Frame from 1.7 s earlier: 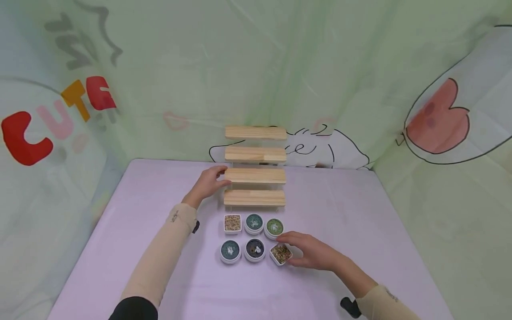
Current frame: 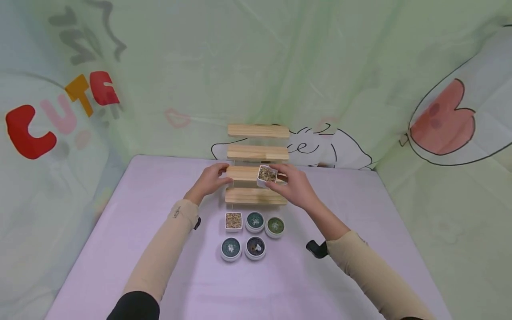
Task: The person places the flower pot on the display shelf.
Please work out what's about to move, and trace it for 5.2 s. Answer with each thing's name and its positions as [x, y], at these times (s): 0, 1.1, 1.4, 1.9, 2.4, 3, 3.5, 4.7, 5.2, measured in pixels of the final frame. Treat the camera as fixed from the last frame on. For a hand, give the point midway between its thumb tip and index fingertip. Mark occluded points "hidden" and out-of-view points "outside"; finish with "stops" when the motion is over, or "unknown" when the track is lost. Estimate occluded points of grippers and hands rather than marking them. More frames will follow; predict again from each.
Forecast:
white square pot with brown pebbles: [267, 176] [251, 126] [251, 125] stops
white round pot with light green filling: [275, 227] [275, 227] [275, 227] [275, 227] [275, 227] [275, 227] [275, 227] [275, 225] [276, 211]
right hand: [279, 175] [264, 124] [263, 122] [262, 119] [265, 121] [278, 157] [294, 202] [288, 226] [290, 212]

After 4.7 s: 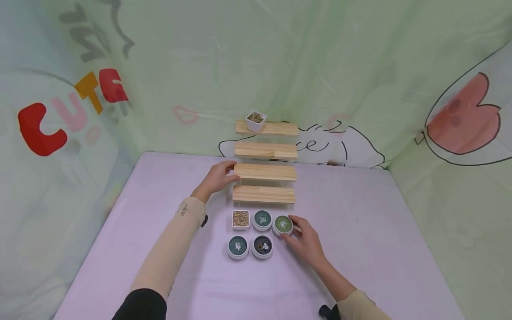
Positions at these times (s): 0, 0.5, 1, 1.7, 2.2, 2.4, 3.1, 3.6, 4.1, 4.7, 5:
white round pot with light green filling: [282, 225] [284, 211] [287, 187] [287, 144] [286, 128] [286, 126] stops
right hand: [296, 226] [298, 212] [301, 186] [301, 144] [299, 127] [299, 125] [297, 121] [299, 128] [295, 161] [291, 221] [281, 239]

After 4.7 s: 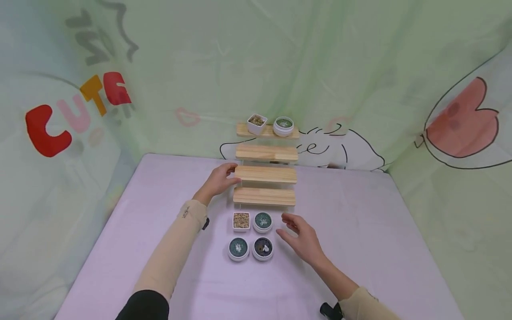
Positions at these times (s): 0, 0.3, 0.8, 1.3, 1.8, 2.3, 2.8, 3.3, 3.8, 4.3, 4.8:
white round pot with black filling: [262, 248] [262, 248] [263, 248] [263, 247] [265, 235] [267, 201] [267, 168] [263, 154] [258, 149] stops
right hand: [291, 223] [281, 241] [277, 248] [277, 248] [278, 236] [281, 201] [280, 168] [276, 153] [272, 148] [269, 146] [272, 151]

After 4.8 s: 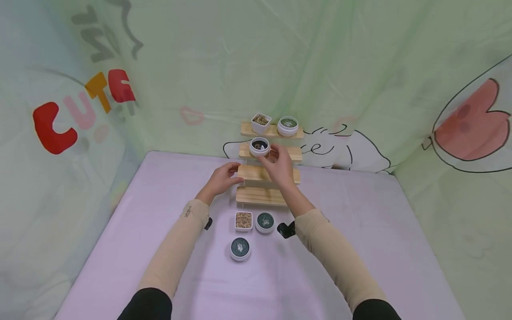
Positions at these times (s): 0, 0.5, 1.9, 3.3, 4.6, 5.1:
white round pot with teal filling: [265, 222] [265, 222] [265, 222] [273, 205] [291, 156] [289, 151]
right hand: [276, 151] [283, 177] [282, 221] [286, 206] [304, 156] [302, 151]

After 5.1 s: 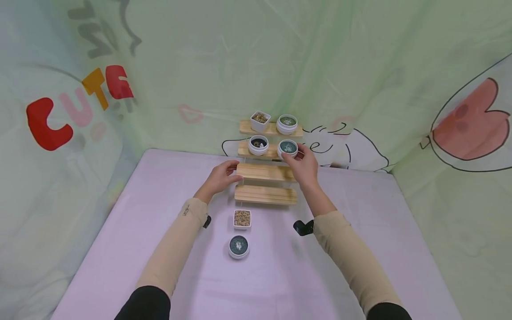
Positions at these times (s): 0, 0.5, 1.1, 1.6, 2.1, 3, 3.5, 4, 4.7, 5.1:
white square pot with tan pebbles: [242, 219] [242, 219] [242, 219] [242, 219] [242, 219] [242, 219] [243, 215] [251, 194] [258, 172] [258, 170]
right hand: [301, 149] [301, 147] [304, 163] [295, 191] [277, 211] [258, 219] [258, 215] [266, 194] [272, 173] [273, 170]

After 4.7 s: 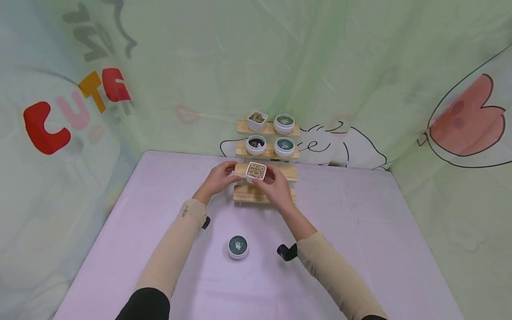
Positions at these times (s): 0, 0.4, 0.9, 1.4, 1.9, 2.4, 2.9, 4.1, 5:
white round pot with teal filling: [238, 246] [238, 246] [238, 246] [238, 246] [238, 246] [238, 246] [238, 246] [240, 245] [273, 189]
right hand: [270, 172] [270, 169] [270, 165] [269, 165] [273, 176] [272, 200] [268, 232] [254, 242] [289, 188]

